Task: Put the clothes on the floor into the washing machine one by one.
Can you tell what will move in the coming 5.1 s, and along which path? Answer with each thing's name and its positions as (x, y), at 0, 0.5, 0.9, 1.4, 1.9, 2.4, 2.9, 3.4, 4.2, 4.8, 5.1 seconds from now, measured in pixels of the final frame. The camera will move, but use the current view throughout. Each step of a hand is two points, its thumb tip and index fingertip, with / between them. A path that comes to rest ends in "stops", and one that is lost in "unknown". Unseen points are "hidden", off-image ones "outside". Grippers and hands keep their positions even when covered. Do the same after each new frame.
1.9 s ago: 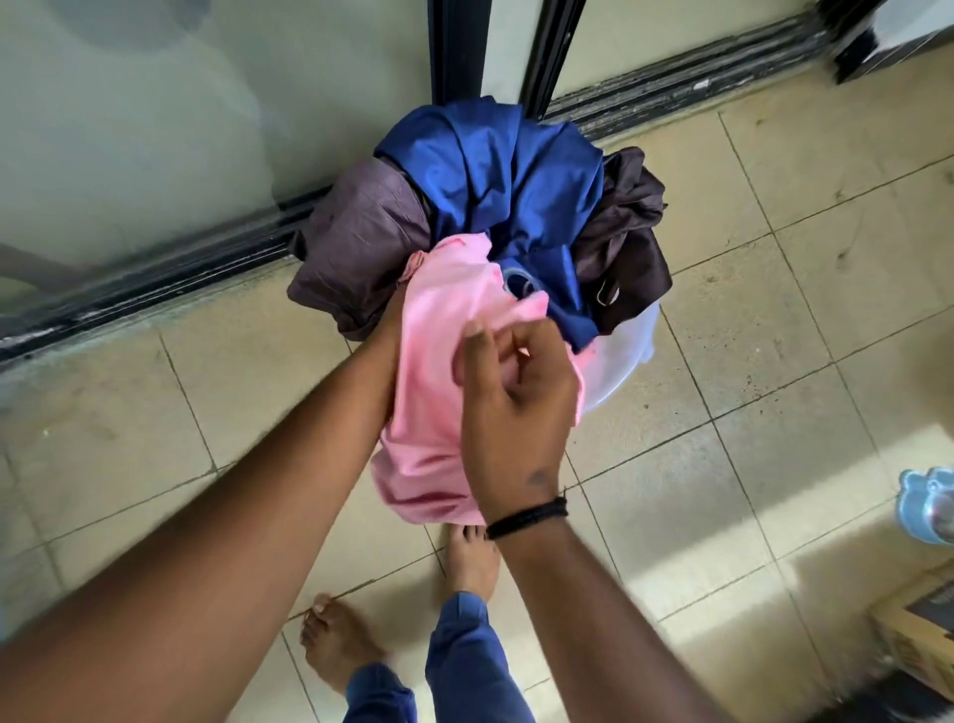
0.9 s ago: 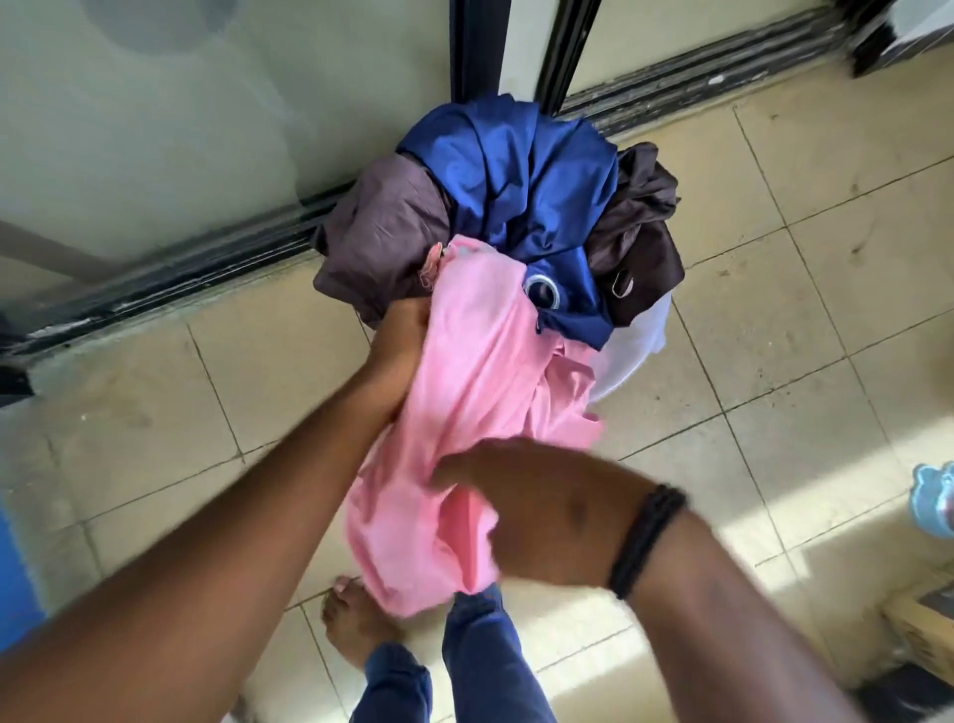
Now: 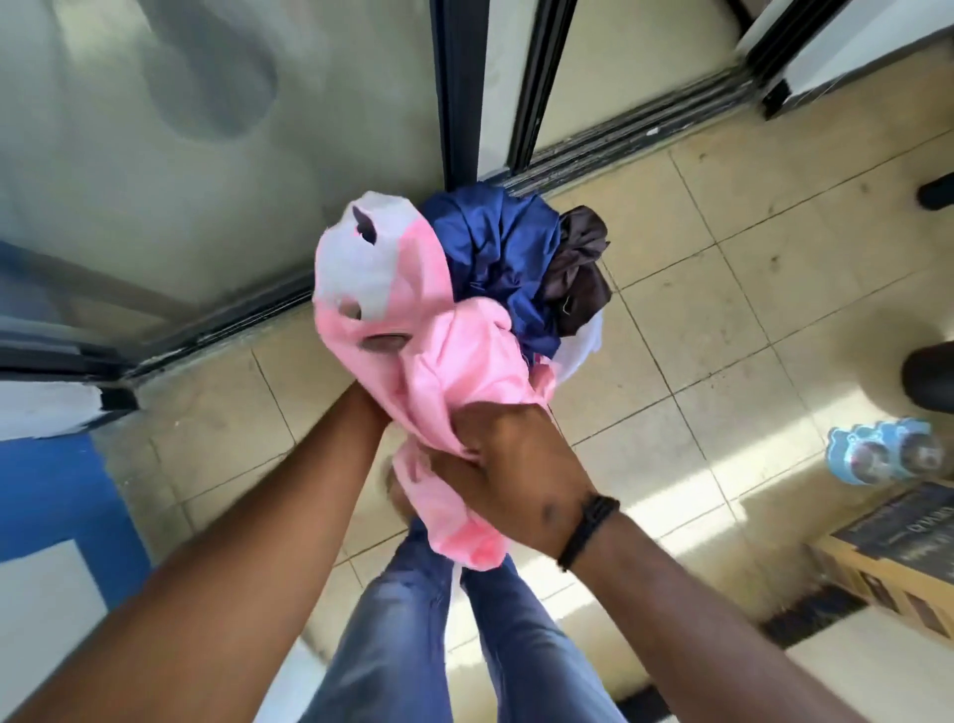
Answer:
plain pink curtain: (440, 365) (387, 441) (80, 227) (343, 433) (146, 0) hidden (137, 108) hidden (144, 2) hidden hidden
right hand: (432, 457)/(464, 467) (415, 456)/(531, 176) (448, 373)/(445, 362) unknown

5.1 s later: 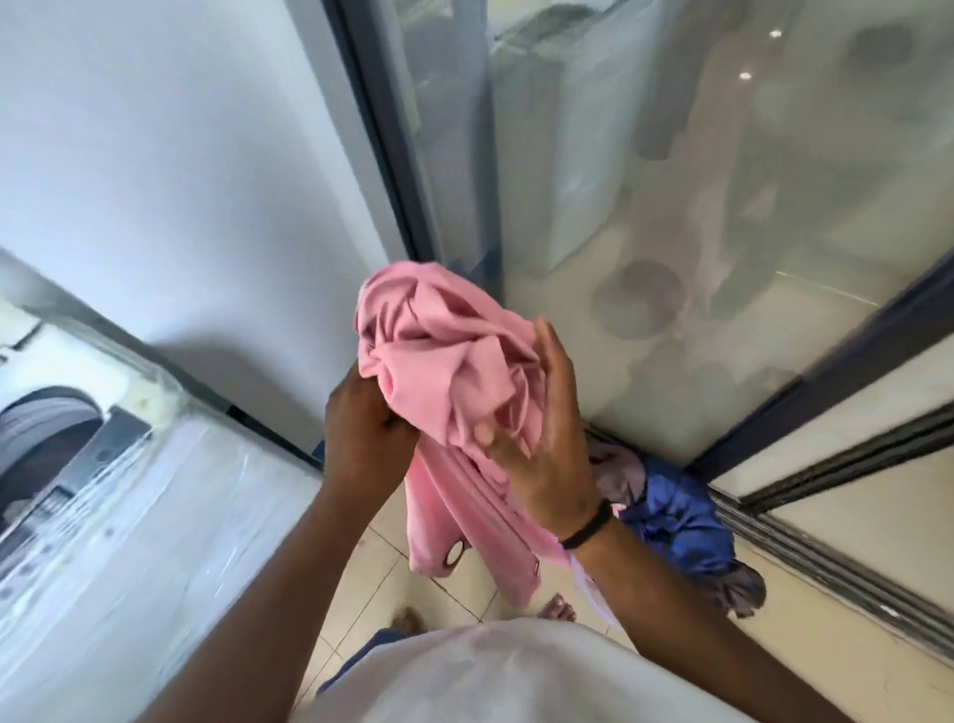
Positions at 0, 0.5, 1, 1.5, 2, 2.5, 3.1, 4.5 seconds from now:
plain pink curtain: (455, 402) (223, 384) outside (24, 458) (127, 468) (82, 487) (109, 494) (42, 501)
left hand: (410, 396)/(421, 383) (77, 427)/(5, 387) outside outside outside outside outside outside
right hand: (466, 413)/(530, 327) (360, 435)/(348, 448) outside outside outside/(2, 503) (4, 500)/(47, 443) outside (16, 528)/(46, 523)

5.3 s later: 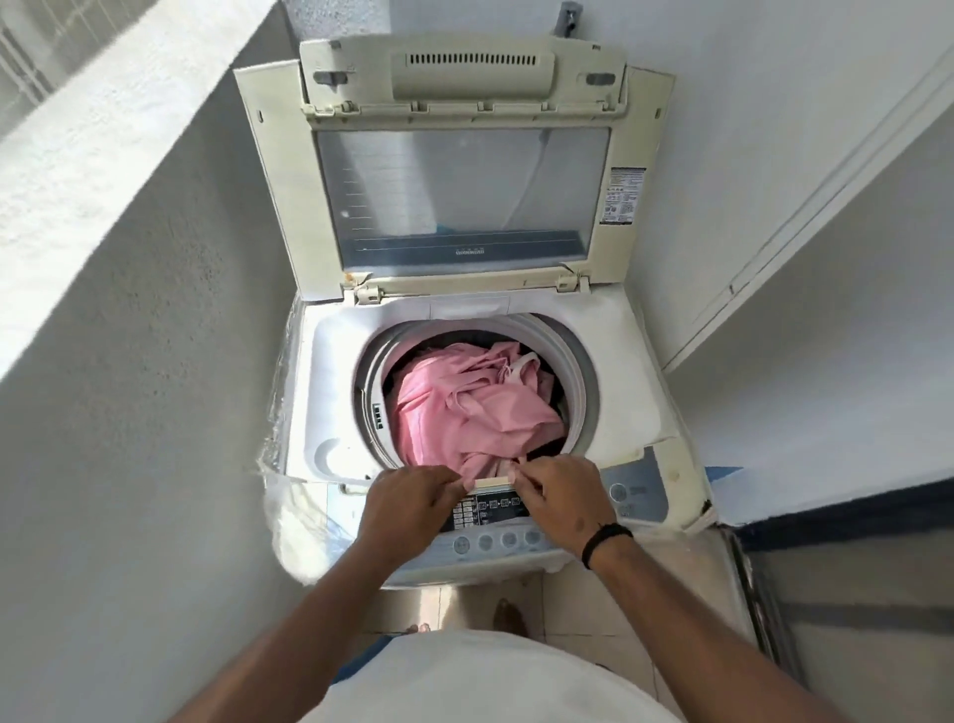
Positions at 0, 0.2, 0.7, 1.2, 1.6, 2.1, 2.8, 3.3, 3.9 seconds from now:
plain pink curtain: (470, 410) (501, 409) stops
left hand: (467, 474)/(453, 489) (468, 487)/(465, 471) outside/(685, 703) outside outside outside outside outside outside
right hand: (515, 471)/(527, 492) (543, 546)/(549, 513) outside outside outside outside outside outside outside

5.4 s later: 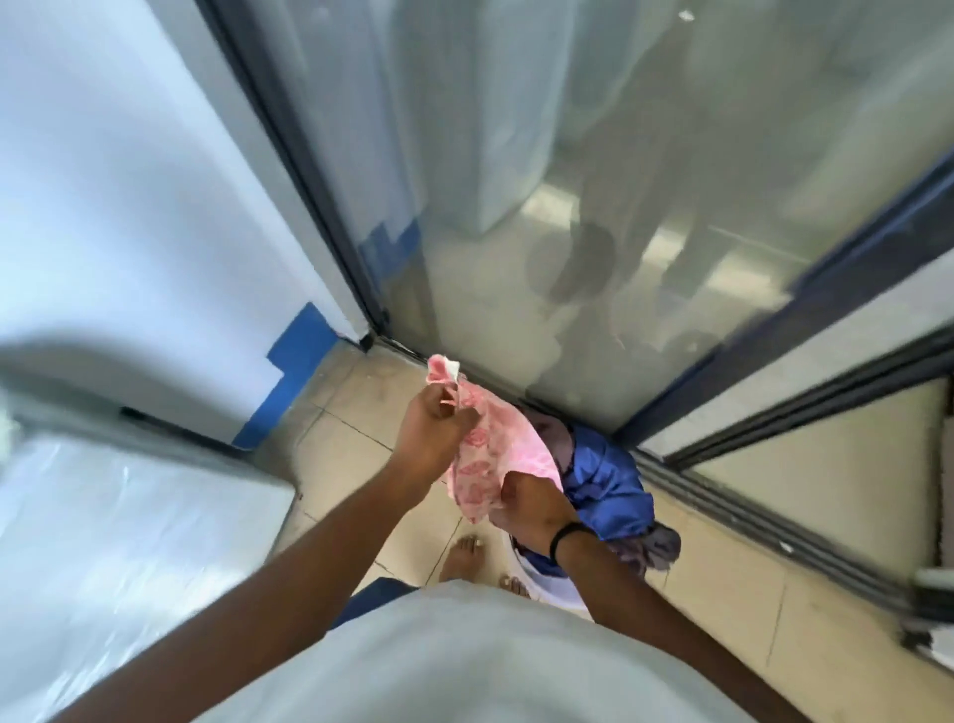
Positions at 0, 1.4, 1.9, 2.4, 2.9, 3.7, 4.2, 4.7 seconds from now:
pink patterned cloth: (492, 444) outside outside outside outside outside outside outside
left hand: (479, 411)/(474, 412) outside outside outside outside outside outside outside
right hand: (491, 514)/(502, 510) outside outside outside outside outside (7, 549)/(32, 535) outside

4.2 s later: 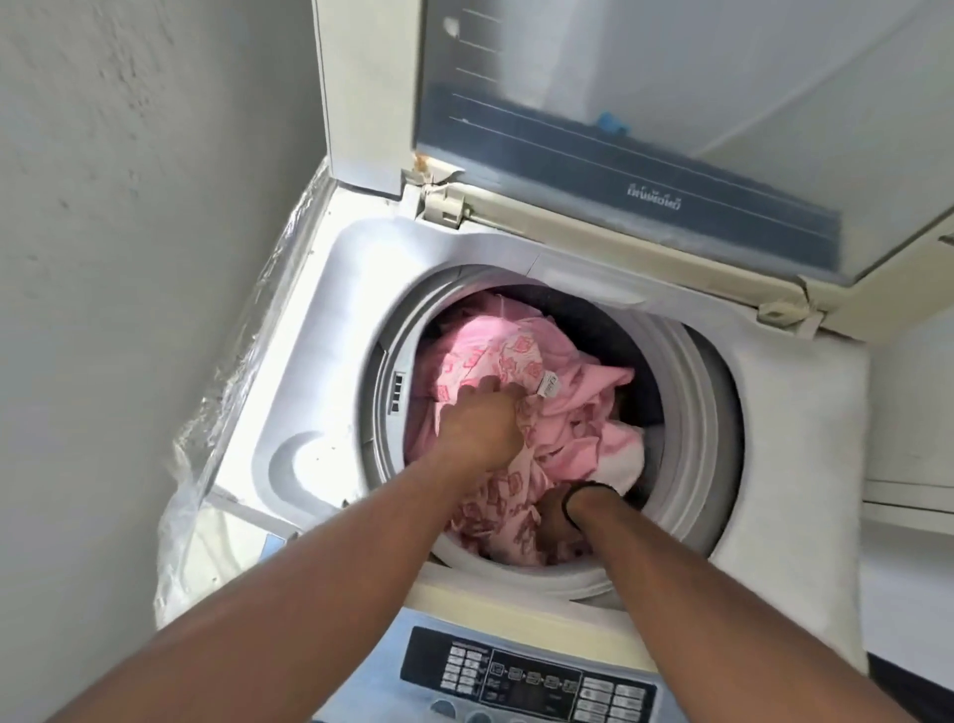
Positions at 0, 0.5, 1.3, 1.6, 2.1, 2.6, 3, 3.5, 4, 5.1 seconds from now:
pink patterned cloth: (499, 470) (500, 464) (532, 460) (532, 460) hidden hidden hidden hidden hidden hidden
left hand: (506, 426)/(521, 390) (508, 438)/(511, 406) outside outside outside outside outside outside outside outside
right hand: (539, 537)/(542, 507) (520, 512)/(520, 461) outside outside outside outside outside outside outside outside

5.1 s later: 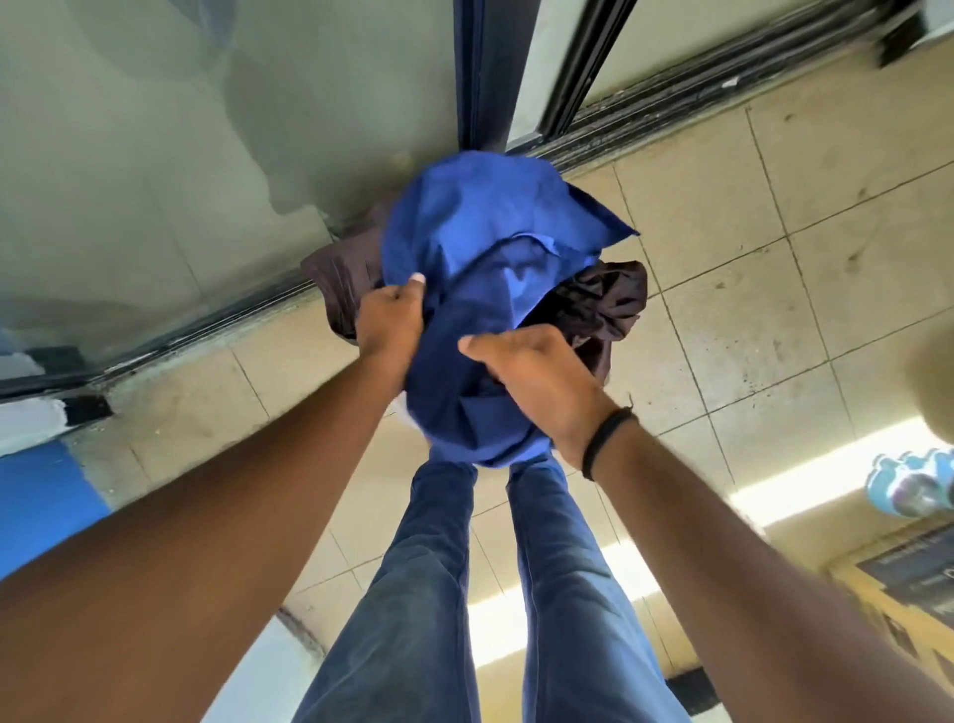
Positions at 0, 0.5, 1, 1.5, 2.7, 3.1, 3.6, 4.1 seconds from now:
right hand: (466, 345)/(509, 370) (541, 452)/(522, 347) unknown

